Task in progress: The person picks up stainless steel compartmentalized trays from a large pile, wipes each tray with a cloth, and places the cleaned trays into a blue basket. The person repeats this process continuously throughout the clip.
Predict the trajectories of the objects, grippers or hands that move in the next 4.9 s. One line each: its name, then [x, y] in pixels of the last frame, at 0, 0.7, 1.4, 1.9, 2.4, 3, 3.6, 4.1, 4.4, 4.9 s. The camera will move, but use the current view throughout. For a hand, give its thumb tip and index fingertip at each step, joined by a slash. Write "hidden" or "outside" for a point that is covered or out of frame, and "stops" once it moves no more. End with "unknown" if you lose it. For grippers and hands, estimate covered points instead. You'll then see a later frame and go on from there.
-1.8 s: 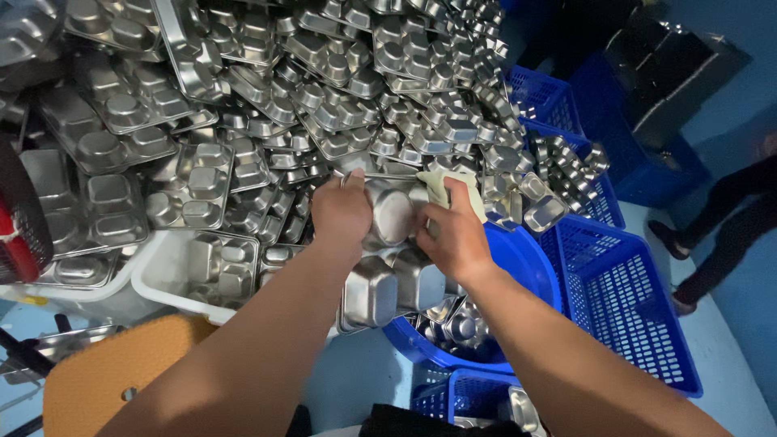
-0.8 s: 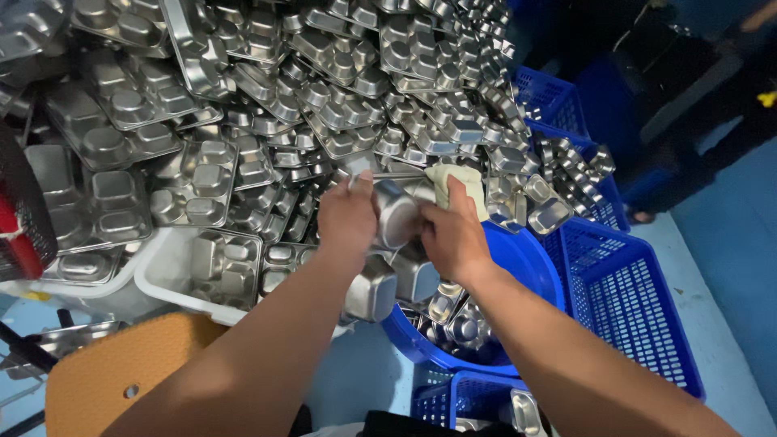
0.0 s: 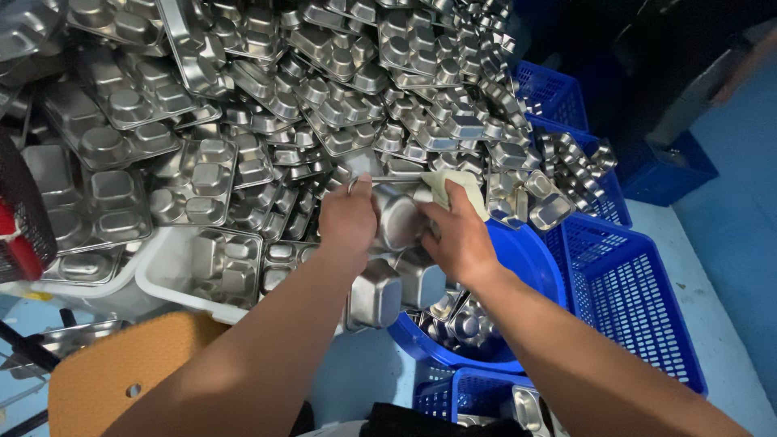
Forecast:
steel compartment tray: [398, 249] [400, 242] [412, 223] [416, 223] [414, 221] [415, 224] [415, 224] [415, 231] [418, 228] [418, 234]
pale yellow-green cloth: [461, 188] [462, 173] [481, 233] [487, 227] [485, 224] [482, 222] [484, 223] [484, 231] stops
left hand: [366, 176]/[375, 202] [371, 173]/[378, 202] [369, 184]/[383, 208] [361, 188]/[378, 195] [362, 190]/[381, 206] [368, 190]/[390, 205] [367, 197]/[386, 201] [376, 194]/[393, 206] [377, 195]/[390, 202] [378, 198]/[398, 213]
right hand: [426, 238]/[419, 204] [427, 219]/[441, 180] [430, 201]/[448, 209] [435, 212]/[461, 202] [434, 205]/[452, 198] [438, 211]/[450, 199] [434, 211]/[447, 206] [430, 200]/[431, 201] [438, 210]/[456, 210] [433, 206]/[436, 210]

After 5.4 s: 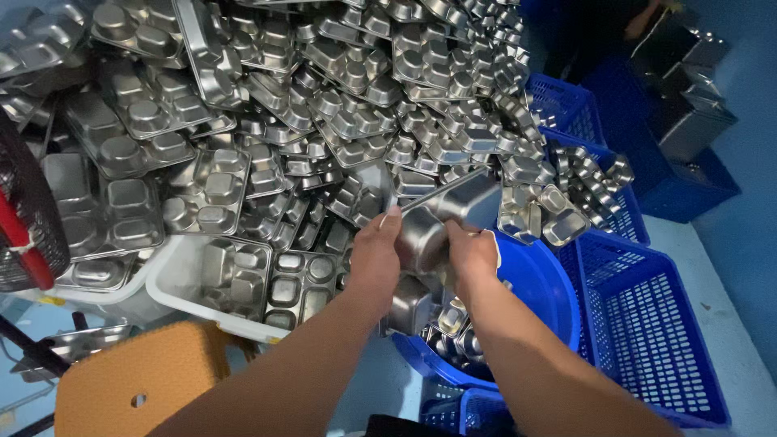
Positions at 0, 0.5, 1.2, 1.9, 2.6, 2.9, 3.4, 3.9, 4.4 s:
steel compartment tray: [429, 246] [435, 248] [528, 347] outside [473, 235] [449, 246] [471, 245] [460, 268] [431, 276]
pale yellow-green cloth: [495, 250] [495, 243] [592, 300] [691, 422] [471, 266] [459, 266] [526, 284] [514, 309] [499, 340]
left hand: [391, 210]/[409, 221] [398, 209]/[416, 224] [556, 287]/[556, 313] [623, 376]/[626, 399] [424, 182]/[438, 204] [376, 194]/[395, 212] [353, 223]/[384, 238] [526, 320]/[499, 316] [370, 288]/[373, 276]
right hand: [450, 227]/[460, 231] [457, 228]/[470, 233] [574, 298]/[611, 285] [625, 412]/[669, 399] [438, 299]/[472, 254] [445, 326]/[455, 257] [533, 269]/[532, 263] [496, 259]/[469, 263] [478, 320]/[475, 314]

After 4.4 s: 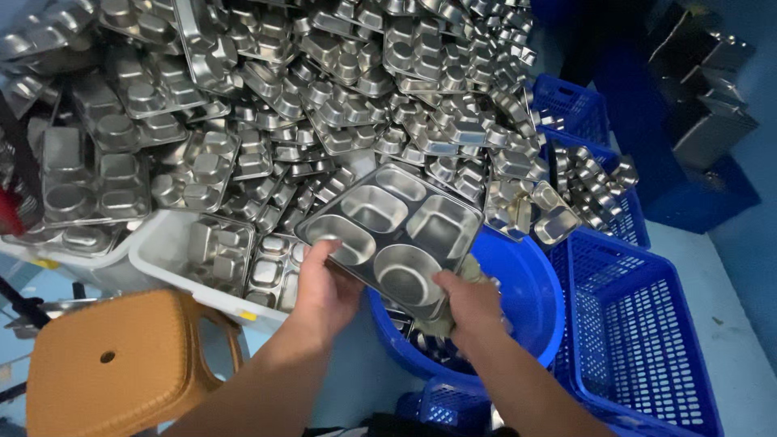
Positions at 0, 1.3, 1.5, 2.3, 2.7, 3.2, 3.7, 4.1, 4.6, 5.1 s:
steel compartment tray: [395, 234] [420, 253] [424, 241] [381, 212] [396, 194] [383, 189] [361, 210] [337, 192] [335, 112] [340, 117]
pale yellow-green cloth: [455, 297] [449, 243] [456, 235] [417, 211] [430, 182] [445, 194] [395, 237] [312, 164] [399, 172] [379, 132]
left hand: [335, 239]/[342, 232] [349, 225]/[377, 221] [344, 216]/[378, 214] [298, 180]/[333, 181] [318, 164]/[353, 162] [335, 155]/[351, 133] [351, 166]/[367, 149] [325, 121]/[338, 129] [265, 113]/[297, 106] [274, 106]/[312, 107]
right hand: [435, 276]/[436, 274] [468, 212]/[466, 220] [503, 182]/[493, 188] [475, 162]/[470, 165] [418, 178]/[458, 162] [470, 162]/[500, 163] [415, 167]/[421, 192] [300, 181]/[309, 171] [449, 134]/[433, 127] [370, 139]/[392, 122]

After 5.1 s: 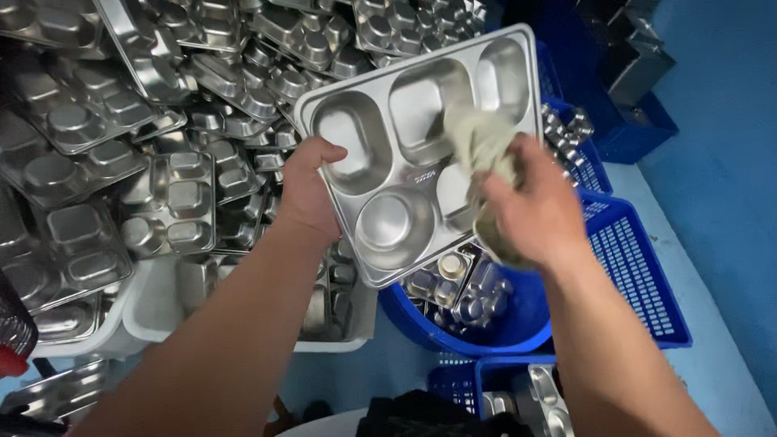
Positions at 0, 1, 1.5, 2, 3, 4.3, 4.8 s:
steel compartment tray: [419, 148] [436, 123] [386, 151] [427, 158] [490, 165] [593, 315] [598, 404]
pale yellow-green cloth: [486, 164] [415, 222] [491, 125] [433, 125] [465, 249] [600, 386] outside
left hand: [334, 150]/[372, 138] [361, 169]/[334, 170] [294, 130]/[316, 135] [381, 139]/[393, 161] [486, 179]/[474, 195] [550, 299]/[556, 285] [580, 370]/[562, 369]
right hand: [482, 176]/[495, 148] [448, 152]/[446, 148] [580, 97]/[538, 76] [416, 141]/[417, 117] [514, 147]/[462, 166] [561, 403]/[581, 392] outside

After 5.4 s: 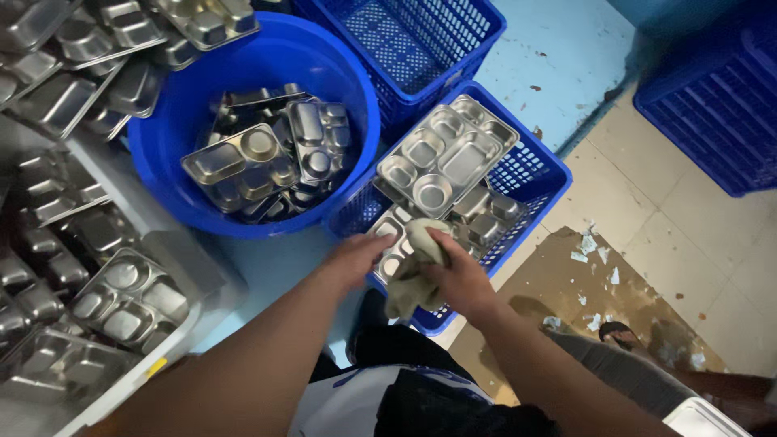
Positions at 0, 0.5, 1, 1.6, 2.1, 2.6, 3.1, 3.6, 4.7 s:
pale yellow-green cloth: [416, 267] [284, 260] [59, 363] [28, 331] [114, 316] [144, 260] [148, 251] [158, 259] [192, 272]
left hand: [396, 236]/[398, 251] [254, 254]/[266, 244] outside outside [39, 303]/[45, 268] [100, 266]/[109, 251] [88, 289]/[75, 268] [94, 301]/[76, 292] [176, 356]/[177, 374]
right hand: [420, 266]/[423, 228] [293, 275]/[311, 232] [42, 286]/[48, 297] [20, 231]/[15, 254] [73, 282]/[97, 284] [117, 232]/[130, 237] [156, 204]/[161, 215] [123, 184]/[129, 205] [208, 235]/[162, 209]

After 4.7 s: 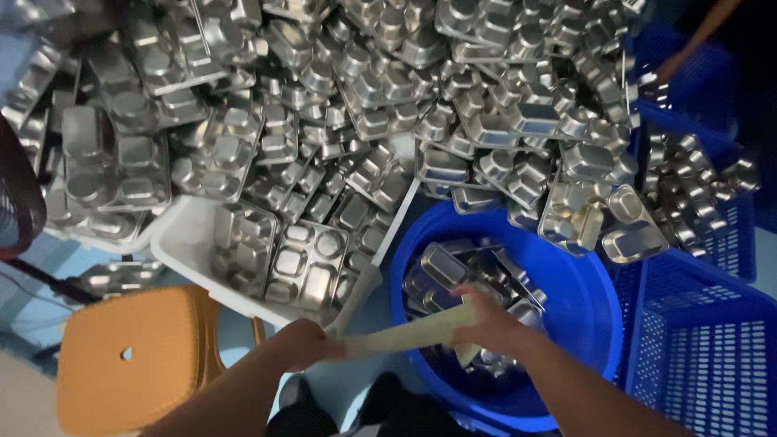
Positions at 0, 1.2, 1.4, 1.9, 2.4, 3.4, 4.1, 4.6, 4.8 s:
pale yellow-green cloth: [413, 334] [363, 289] [370, 311] [369, 311] [375, 286] [363, 250] [382, 311] [382, 260] [377, 236]
steel compartment tray: [243, 246] [243, 246] [243, 246] [243, 246] [243, 246] [243, 246] [275, 237] [295, 226] [315, 199]
left hand: [342, 353]/[322, 353] [355, 307]/[361, 294] [358, 299]/[367, 299] [368, 310]/[376, 313] [401, 329]/[402, 303] [307, 242]/[310, 242] [306, 227]/[277, 236] [340, 246]/[321, 242] [360, 239]/[342, 222]
right hand: [453, 339]/[453, 291] [382, 274]/[377, 274] [371, 290]/[364, 290] [364, 314]/[357, 319] [411, 271]/[383, 290] [390, 223]/[371, 230] [405, 291]/[395, 300] [397, 239]/[383, 247] [361, 221]/[359, 234]

